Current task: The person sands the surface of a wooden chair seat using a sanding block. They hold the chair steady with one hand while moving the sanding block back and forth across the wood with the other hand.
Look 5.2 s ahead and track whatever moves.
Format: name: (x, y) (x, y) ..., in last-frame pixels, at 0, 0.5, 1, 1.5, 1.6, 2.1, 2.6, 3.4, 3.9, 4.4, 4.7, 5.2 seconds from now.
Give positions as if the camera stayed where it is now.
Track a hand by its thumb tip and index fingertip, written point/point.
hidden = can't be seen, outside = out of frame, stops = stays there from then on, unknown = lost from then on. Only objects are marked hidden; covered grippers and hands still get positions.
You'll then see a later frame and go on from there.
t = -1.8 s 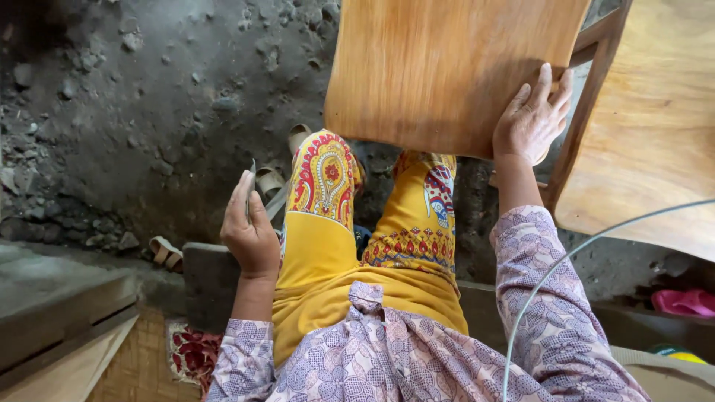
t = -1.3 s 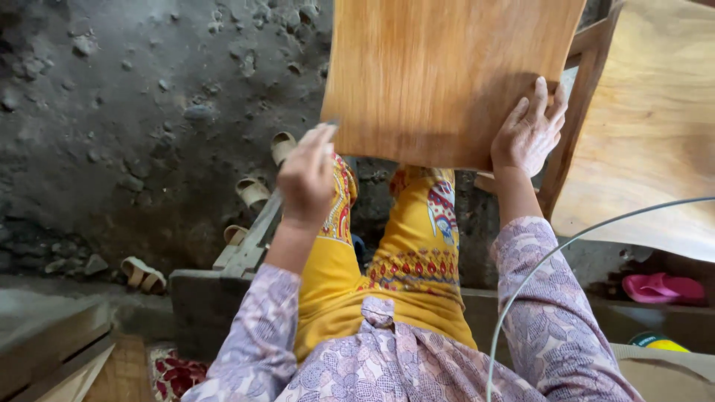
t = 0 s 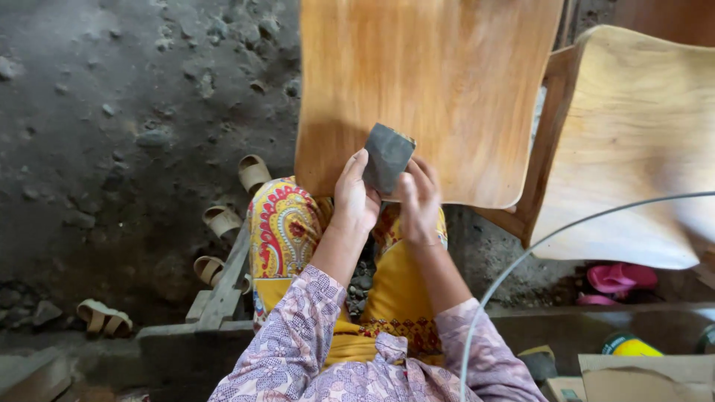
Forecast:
folded grey sandpaper pad: (388, 157) (473, 142) (435, 133) (421, 148) (427, 164) (436, 41) (419, 135) outside (420, 48) (421, 32) (419, 59) outside
left hand: (367, 148)/(371, 149) (339, 116)/(325, 94) (330, 104)/(299, 79) (312, 91)/(293, 91) (307, 89)/(304, 105) stops
right hand: (403, 172)/(397, 153) (473, 154)/(475, 138) (433, 148)/(430, 132) (422, 164)/(418, 146) (418, 180)/(416, 163) (429, 68)/(424, 45) (409, 149)/(406, 132) outside (392, 69)/(407, 30) (394, 60)/(409, 18) (393, 86)/(408, 42) (400, 13)/outside

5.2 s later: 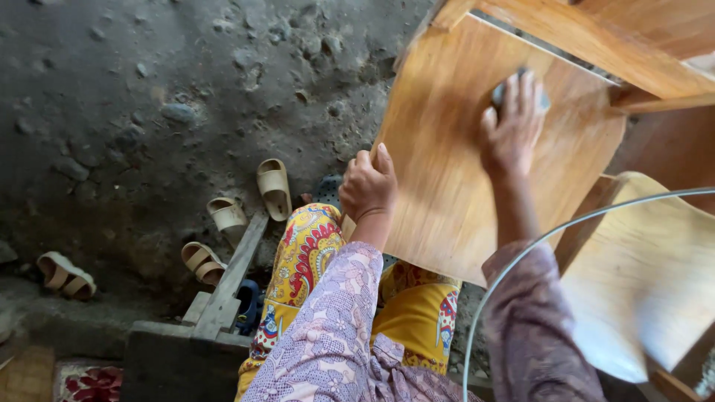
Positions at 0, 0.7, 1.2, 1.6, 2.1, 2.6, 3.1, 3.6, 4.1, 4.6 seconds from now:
folded grey sandpaper pad: (521, 95) (513, 62) (466, 163) (498, 57) (454, 138) (472, 53) (481, 144) (506, 135) (570, 95) (520, 193)
right hand: (486, 113)/(510, 79) (482, 84)/(501, 45) (434, 178)/(454, 144) (464, 80)/(484, 40) (428, 156)/(442, 120) (444, 81)/(456, 40) (457, 154)/(477, 126) (478, 147)/(501, 119) (545, 99)/(567, 78) (490, 200)/(517, 177)

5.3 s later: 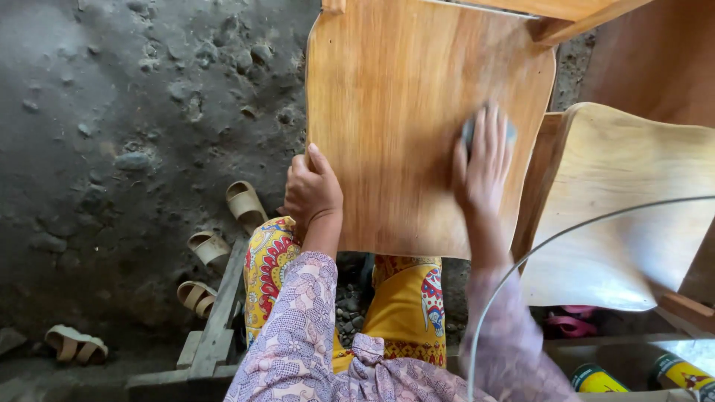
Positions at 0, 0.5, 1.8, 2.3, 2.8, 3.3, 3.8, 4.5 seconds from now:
folded grey sandpaper pad: (488, 131) (531, 88) (487, 159) (414, 242) (393, 275) (341, 247) (323, 225) (329, 220)
left hand: (312, 147)/(312, 163) (314, 147)/(315, 164) (315, 148)/(312, 166) (320, 176)/(300, 165) (373, 279)/(358, 254) (343, 256)/(343, 238) (341, 231)/(340, 216) (351, 231)/(346, 205)
right hand: (460, 145)/(482, 111) (506, 102)/(527, 70) (455, 178)/(477, 149) (395, 261)/(396, 239) (401, 265)/(403, 259) (429, 223)/(444, 212) (456, 197)/(480, 178) (459, 201)/(486, 180)

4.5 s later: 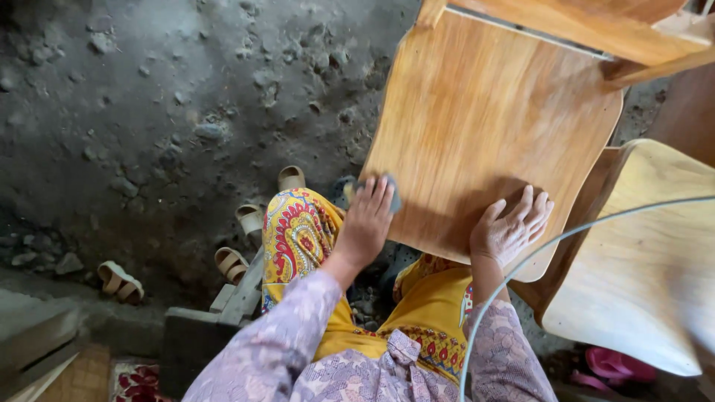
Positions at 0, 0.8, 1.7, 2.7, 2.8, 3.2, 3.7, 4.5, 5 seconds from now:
folded grey sandpaper pad: (375, 194) (374, 197) (387, 203) (400, 166) (401, 160) (394, 156) hidden hidden hidden
left hand: (393, 209)/(393, 183) (390, 212)/(391, 189) (401, 201)/(390, 194) (424, 130)/(418, 131) (421, 120)/(416, 120) (400, 121)/(411, 113) (412, 151)/(421, 147) (414, 163)/(413, 169) (446, 77)/(454, 70)
right hand: (499, 203)/(529, 187) (500, 202)/(529, 187) (499, 205)/(529, 189) (502, 206)/(532, 190) (502, 205)/(531, 188) (525, 193)/(539, 183) (562, 190)/(587, 194) stops

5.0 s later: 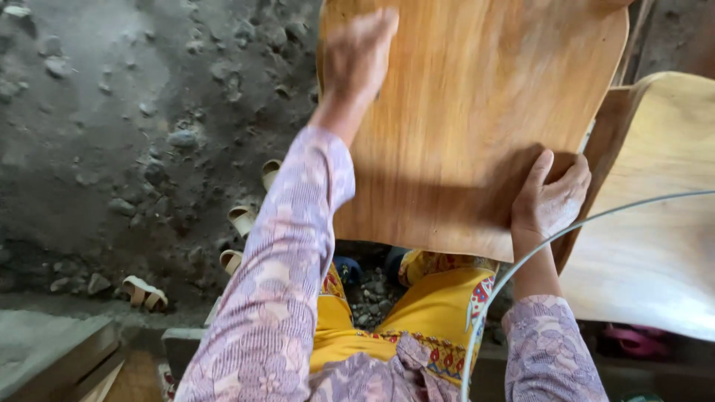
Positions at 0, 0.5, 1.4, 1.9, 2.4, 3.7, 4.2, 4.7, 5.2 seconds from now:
folded grey sandpaper pad: hidden (375, 186) (380, 151) (383, 133) (428, 39) hidden (356, 191) (362, 185) (368, 179)
left hand: (384, 38)/(391, 28) (430, 173)/(422, 187) (431, 128)/(427, 133) (431, 123)/(442, 115) outside/(436, 7) (430, 24)/(440, 20) (403, 177)/(407, 179) unknown

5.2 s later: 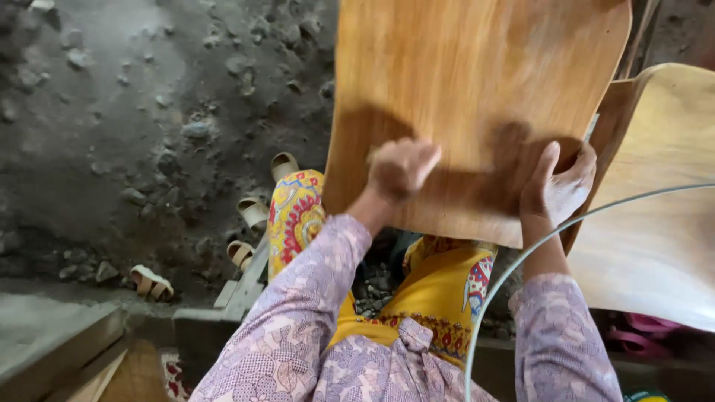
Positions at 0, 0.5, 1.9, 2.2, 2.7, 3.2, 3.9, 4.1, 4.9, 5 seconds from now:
folded grey sandpaper pad: (380, 163) (378, 225) (367, 241) (348, 193) (356, 119) (345, 184) (342, 184) (353, 76) (344, 202) (352, 173)
left hand: (429, 152)/(431, 155) (379, 198)/(384, 193) (351, 234)/(354, 223) (349, 210)/(351, 191) (376, 136)/(375, 116) (360, 197)/(363, 176) (352, 195)/(360, 173) (358, 99)/(371, 67) (356, 212)/(364, 191) (358, 186)/(369, 163)
right hand: (556, 147)/(577, 143) (522, 200)/(560, 184) (395, 253)/(398, 260) (490, 198)/(507, 194) (507, 170)/(536, 147) stops

